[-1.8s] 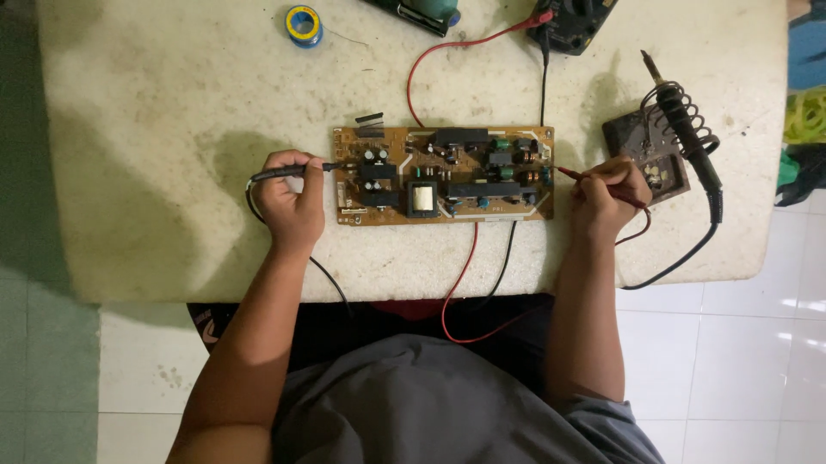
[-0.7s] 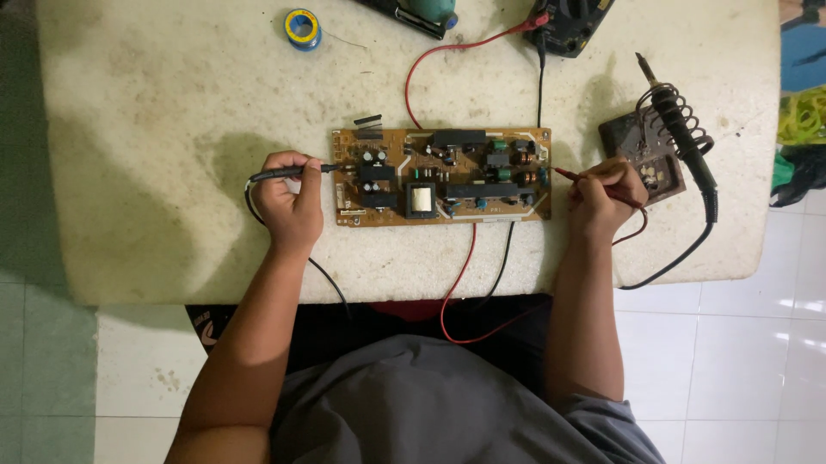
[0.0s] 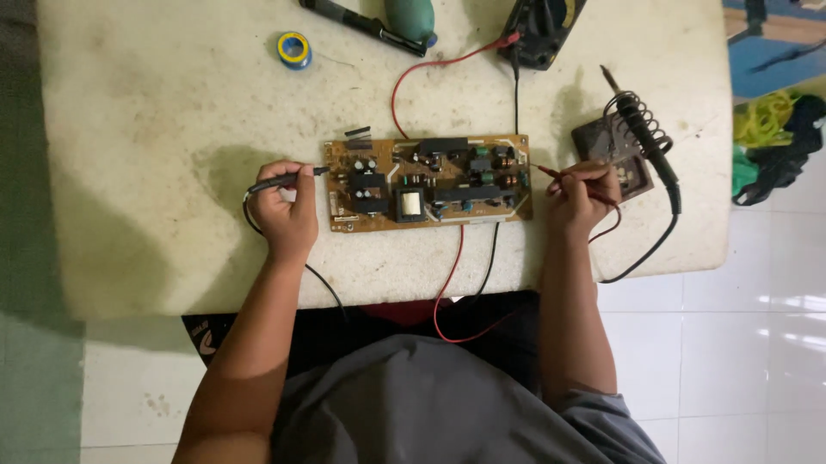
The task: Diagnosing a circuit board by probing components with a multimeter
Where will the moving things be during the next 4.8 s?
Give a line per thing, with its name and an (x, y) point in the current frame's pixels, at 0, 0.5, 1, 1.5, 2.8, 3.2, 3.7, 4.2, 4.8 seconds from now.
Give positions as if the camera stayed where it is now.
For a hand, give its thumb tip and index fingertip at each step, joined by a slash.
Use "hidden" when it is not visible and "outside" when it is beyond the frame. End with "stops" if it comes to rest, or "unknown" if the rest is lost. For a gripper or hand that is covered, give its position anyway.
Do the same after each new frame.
black multimeter probe: (289, 178) (295, 191) (376, 172) (371, 184) (375, 180) stops
red multimeter probe: (572, 183) (561, 188) (496, 184) (483, 172) (475, 171) stops
left hand: (309, 166)/(301, 171) (316, 173)/(311, 176) (399, 179)/(394, 173) (395, 179)/(391, 176) (400, 176)/(396, 171) stops
right hand: (566, 175)/(578, 180) (552, 186)/(561, 193) (479, 181)/(494, 184) (468, 172)/(477, 174) (459, 176)/(463, 175) stops

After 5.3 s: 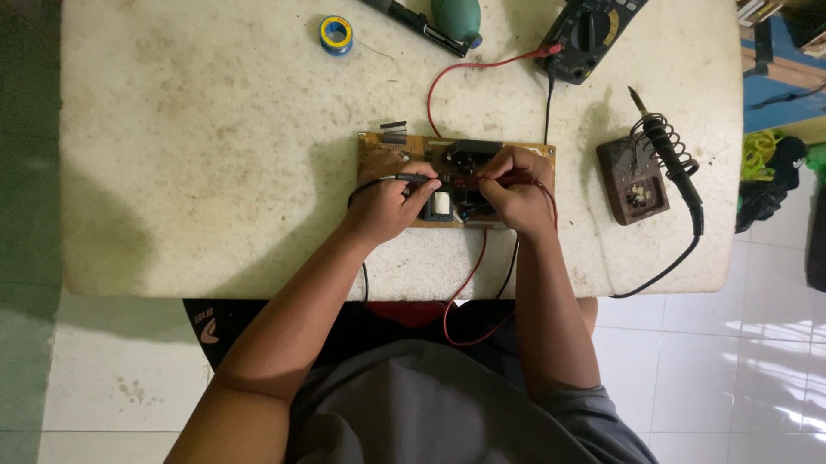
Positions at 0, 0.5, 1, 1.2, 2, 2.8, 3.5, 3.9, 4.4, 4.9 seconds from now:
black multimeter probe: (412, 178) (412, 177) (397, 179) (361, 179) (347, 157) stops
red multimeter probe: (498, 180) (498, 180) (510, 169) (499, 163) (467, 173) (463, 174) stops
left hand: (436, 175)/(433, 172) (435, 174)/(431, 173) (425, 174)/(421, 171) (387, 168)/(382, 168) (371, 151)/(366, 151) stops
right hand: (481, 183)/(486, 182) (481, 184)/(486, 182) (494, 170)/(507, 172) (491, 165)/(504, 166) (460, 169)/(464, 176) stops

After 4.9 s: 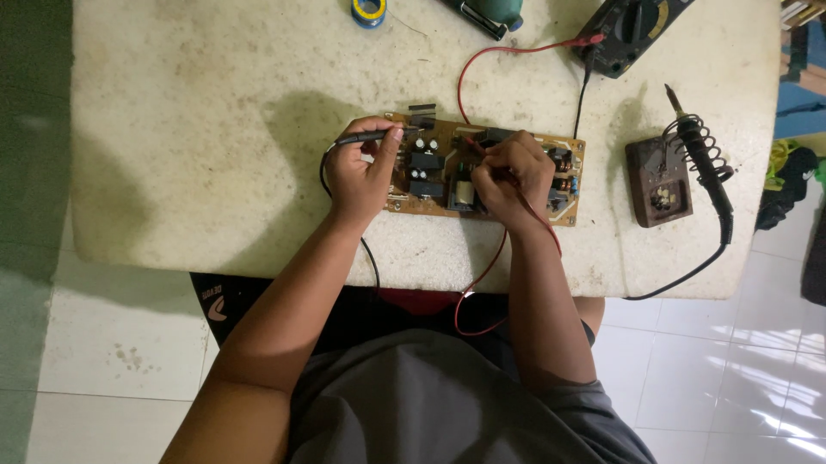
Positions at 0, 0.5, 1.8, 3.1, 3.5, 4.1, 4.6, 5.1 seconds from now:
black multimeter probe: (376, 134) (375, 136) (404, 127) stops
left hand: (400, 131)/(394, 131) (401, 131)/(395, 131) (424, 127)/(415, 126) stops
right hand: (486, 161)/(490, 169) (487, 166)/(491, 174) (485, 165)/(491, 172) (487, 164)/(490, 170) (486, 165)/(491, 171) (477, 155)/(483, 158) stops

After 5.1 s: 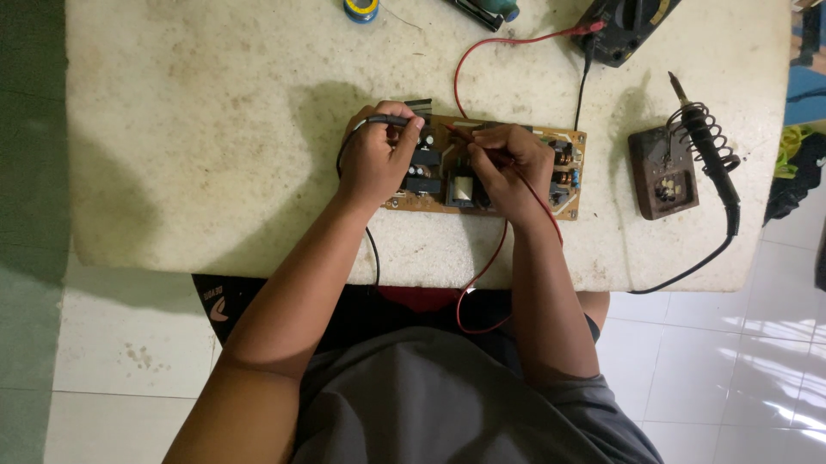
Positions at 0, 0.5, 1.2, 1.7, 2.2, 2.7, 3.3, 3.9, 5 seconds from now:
black multimeter probe: (399, 121) (392, 118) (362, 115) (362, 114) (363, 114) (362, 113) (364, 114) (362, 112) (351, 121)
left hand: (423, 121)/(412, 122) (416, 117)/(407, 116) (379, 104)/(371, 110) (380, 104)/(372, 112) (380, 104)/(373, 113) (380, 105)/(374, 113) (382, 105)/(373, 112) (380, 104)/(373, 112) (368, 110)/(361, 115)

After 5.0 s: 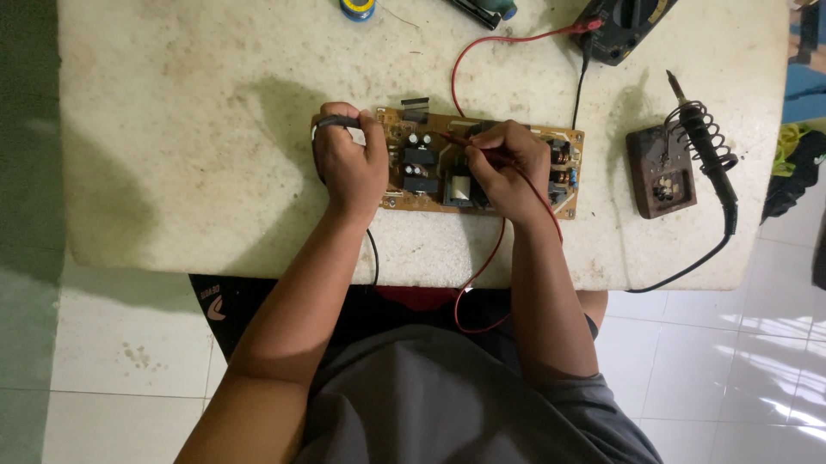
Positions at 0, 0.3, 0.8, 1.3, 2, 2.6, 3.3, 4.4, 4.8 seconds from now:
red multimeter probe: (478, 148) (480, 148) (479, 147) (479, 148) (478, 147) (478, 148) (482, 145) (456, 228) (455, 227)
right hand: (470, 148)/(477, 147) (470, 149)/(478, 149) (470, 148)/(477, 147) (470, 147)/(476, 145) (469, 147)/(476, 146) (469, 147)/(475, 146) (473, 144)/(480, 146) (444, 222)/(451, 237) (444, 222)/(453, 234)

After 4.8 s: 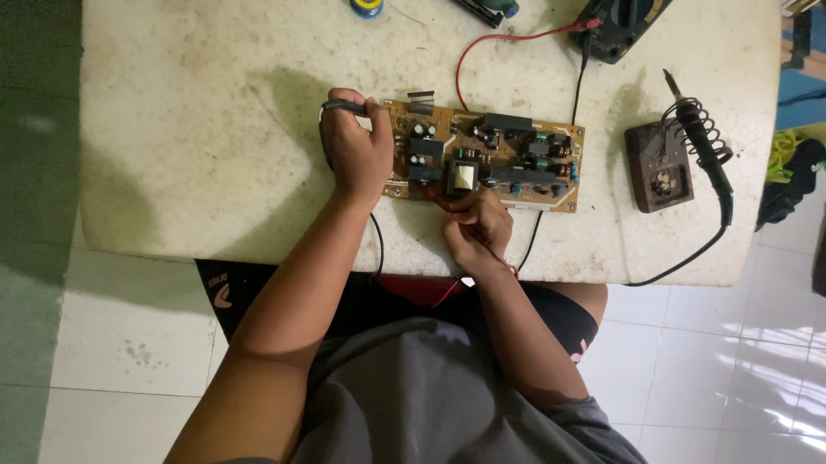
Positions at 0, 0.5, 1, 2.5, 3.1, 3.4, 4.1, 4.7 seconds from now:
black multimeter probe: (357, 110) (356, 109) (357, 122) (351, 166) stops
red multimeter probe: (460, 217) (460, 216) (464, 214) (458, 214) (458, 213) (458, 213) (458, 214) (539, 226)
left hand: (372, 101)/(366, 107) (371, 100)/(367, 108) (376, 116)/(370, 123) (379, 160)/(369, 159) stops
right hand: (449, 212)/(457, 223) (449, 212)/(457, 224) (450, 209)/(459, 219) (447, 208)/(456, 218) (448, 207)/(459, 218) (449, 208)/(459, 218) (451, 207)/(462, 218) (535, 217)/(545, 232)

